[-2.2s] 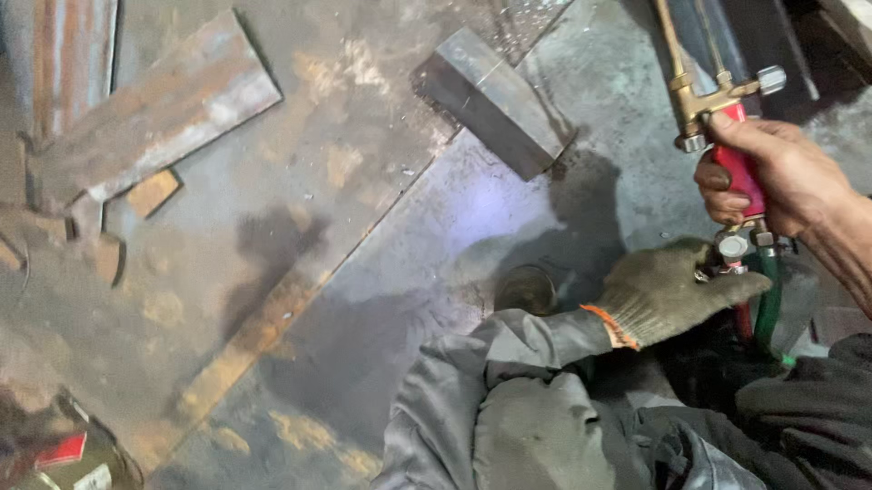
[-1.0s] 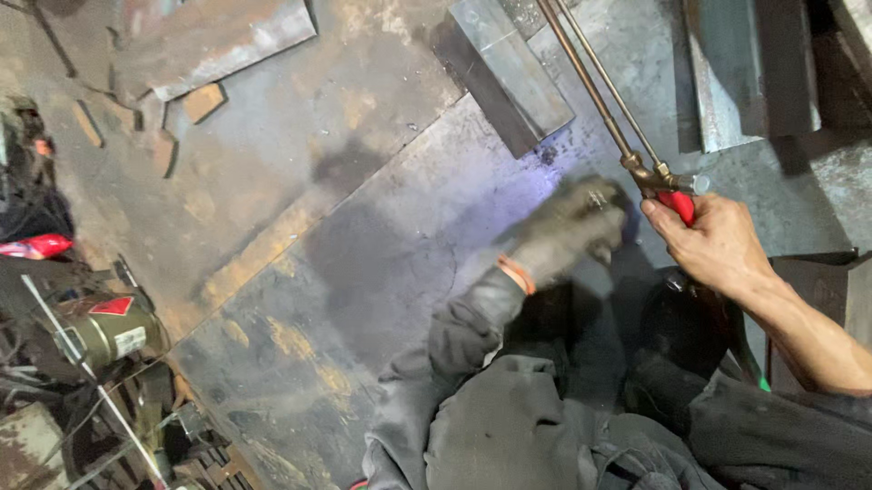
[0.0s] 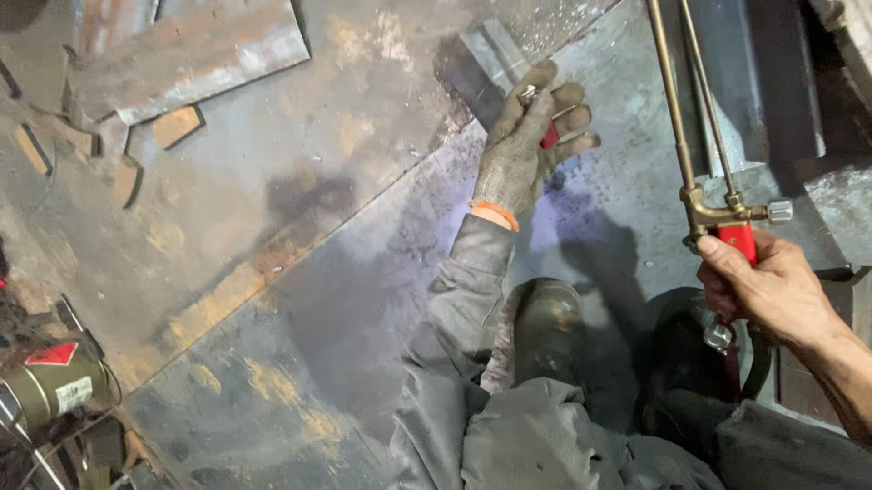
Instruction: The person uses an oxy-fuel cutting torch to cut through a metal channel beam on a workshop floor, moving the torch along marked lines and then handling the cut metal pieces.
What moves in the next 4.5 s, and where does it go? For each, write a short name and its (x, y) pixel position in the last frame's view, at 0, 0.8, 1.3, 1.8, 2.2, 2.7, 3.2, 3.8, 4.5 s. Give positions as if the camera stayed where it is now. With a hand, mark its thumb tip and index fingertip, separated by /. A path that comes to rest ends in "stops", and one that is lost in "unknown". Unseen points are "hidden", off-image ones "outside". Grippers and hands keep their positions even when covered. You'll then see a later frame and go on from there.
brass cutting torch with red handle: (722, 216) (713, 229) (712, 229) (717, 217) (702, 187) (701, 194) (704, 196) stops
small red lighter: (541, 120) (568, 5) (589, 75) (608, 141) (679, 294) (683, 299) (687, 302) stops
left hand: (546, 99)/(551, 71) (567, 7)/(590, 10) outside/(592, 18) (658, 141)/(652, 151) (718, 307)/(685, 318) (719, 316)/(687, 314) (725, 318)/(695, 315) (723, 322)/(677, 318) (731, 326)/(690, 322)
right hand: (704, 243)/(707, 265) (696, 253)/(693, 272) (691, 252)/(700, 273) (702, 242)/(708, 258) (675, 217)/(685, 227) (672, 222)/(685, 230) (683, 224)/(690, 233) (680, 227)/(690, 233) (687, 226)/(699, 238)

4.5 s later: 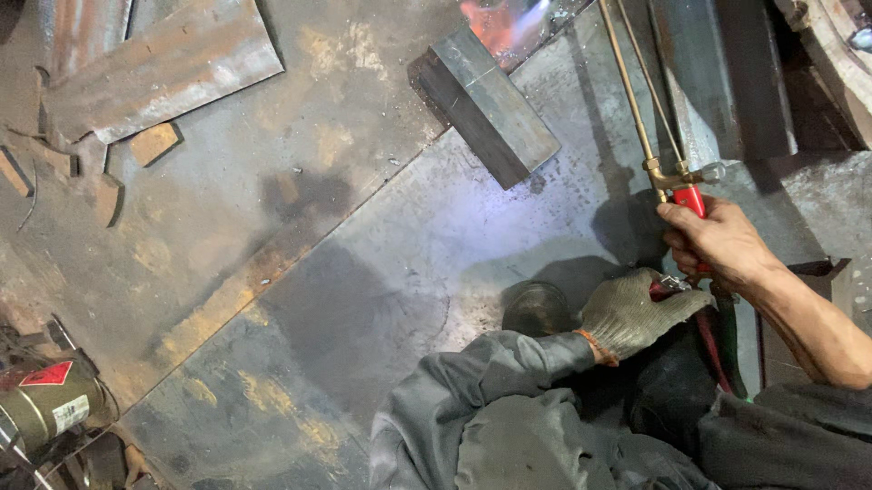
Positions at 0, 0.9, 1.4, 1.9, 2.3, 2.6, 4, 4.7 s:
brass cutting torch with red handle: (680, 180) (696, 198) (697, 191) (695, 189) (693, 191) (692, 190) (688, 194) (670, 222)
small red lighter: (664, 287) (641, 235) (669, 328) (678, 326) (680, 324) (680, 325) (649, 260) hidden
left hand: (705, 305)/(668, 303) (687, 240)/(659, 224) (695, 339)/(698, 303) (701, 333)/(699, 303) (701, 330)/(697, 301) (699, 329)/(693, 299) (697, 276)/(678, 230) (711, 237)/(723, 193)
right hand: (660, 209)/(672, 220) (675, 234)/(672, 239) (666, 225)/(684, 239) (665, 224)/(683, 238) (664, 225)/(685, 242) (664, 224)/(684, 239) (672, 231)/(669, 237) (670, 263)/(663, 270)

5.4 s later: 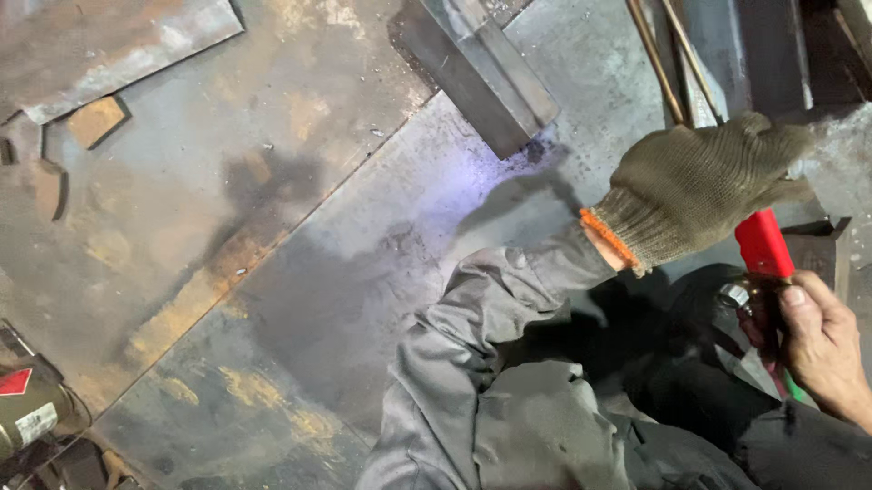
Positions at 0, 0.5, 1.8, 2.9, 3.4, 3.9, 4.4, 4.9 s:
brass cutting torch with red handle: (722, 170) (679, 168) (665, 175) (668, 179) stops
left hand: (790, 193)/(772, 147) (728, 179)/(715, 139) (710, 184)/(690, 158) (712, 187)/(707, 152) (697, 195)/(721, 171) (723, 184)/(693, 149) (724, 178)/(699, 141) (725, 176)/(696, 148)
right hand: (790, 288)/(762, 293) (746, 276)/(714, 290) (732, 264)/(693, 270) (732, 267)/(696, 289) stops

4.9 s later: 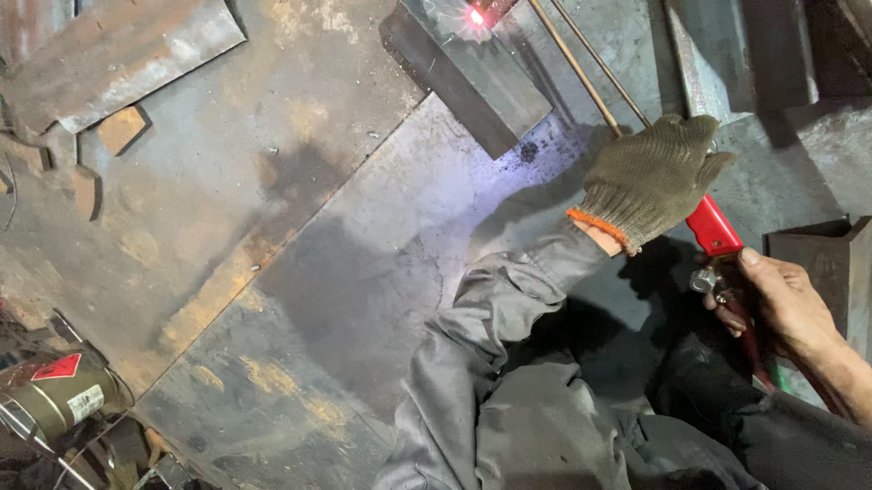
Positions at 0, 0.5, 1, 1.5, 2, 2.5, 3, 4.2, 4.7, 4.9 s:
left hand: (733, 157)/(701, 128) (726, 161)/(697, 131) (729, 160)/(698, 135) (734, 160)/(702, 132) (731, 160)/(703, 131) (724, 166)/(697, 134) (727, 166)/(700, 135) (718, 168)/(694, 140) (728, 162)/(694, 148) (723, 165)/(690, 148)

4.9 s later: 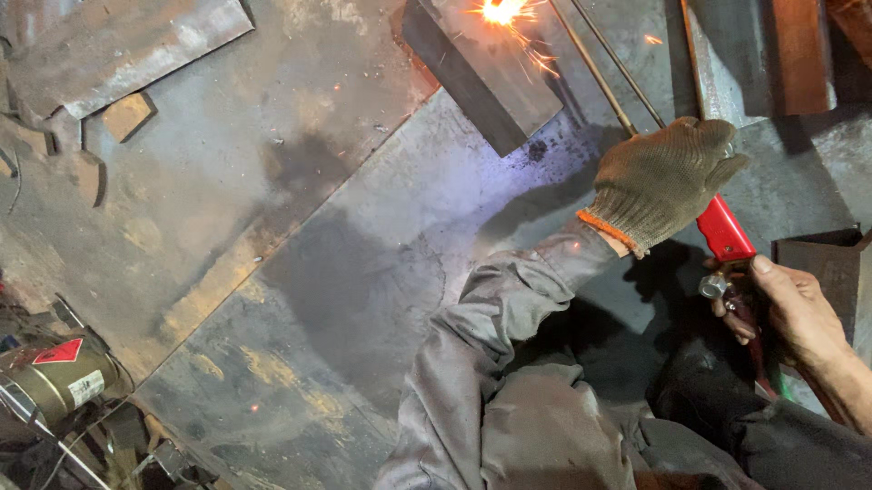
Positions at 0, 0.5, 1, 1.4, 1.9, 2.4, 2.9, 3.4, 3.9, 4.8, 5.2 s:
left hand: (741, 165)/(708, 148) (743, 169)/(709, 145) (708, 185)/(741, 157) (697, 187)/(737, 158) (701, 184)/(737, 154) (695, 188)/(732, 159) (705, 182)/(734, 156) (709, 186)/(748, 151) (723, 177)/(706, 149) (719, 172)/(700, 147) (711, 177)/(700, 134)

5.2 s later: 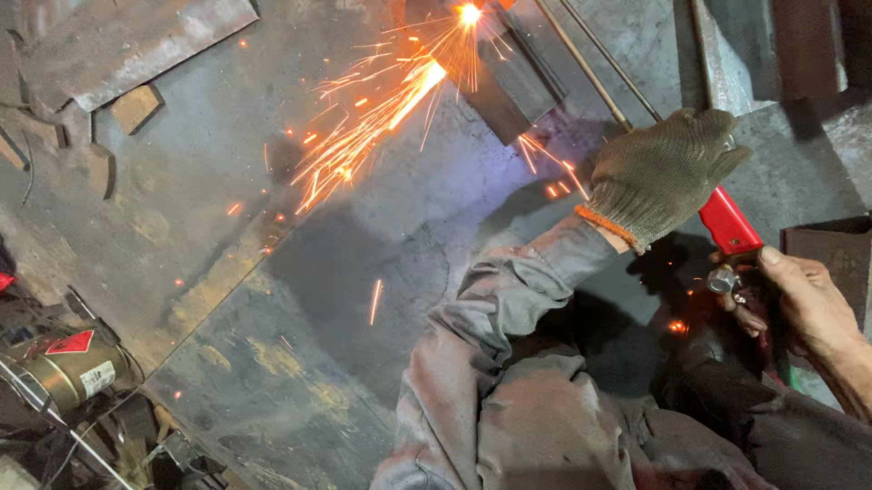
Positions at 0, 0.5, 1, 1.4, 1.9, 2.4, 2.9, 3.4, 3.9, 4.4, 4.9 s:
left hand: (727, 170)/(717, 124) (742, 161)/(714, 139) (731, 163)/(715, 134) (722, 166)/(708, 139) (699, 183)/(733, 149) (697, 180)/(736, 147) (695, 178)/(735, 145) (704, 178)/(723, 145) (699, 175)/(736, 146) (695, 179)/(730, 146) (708, 166)/(739, 132)

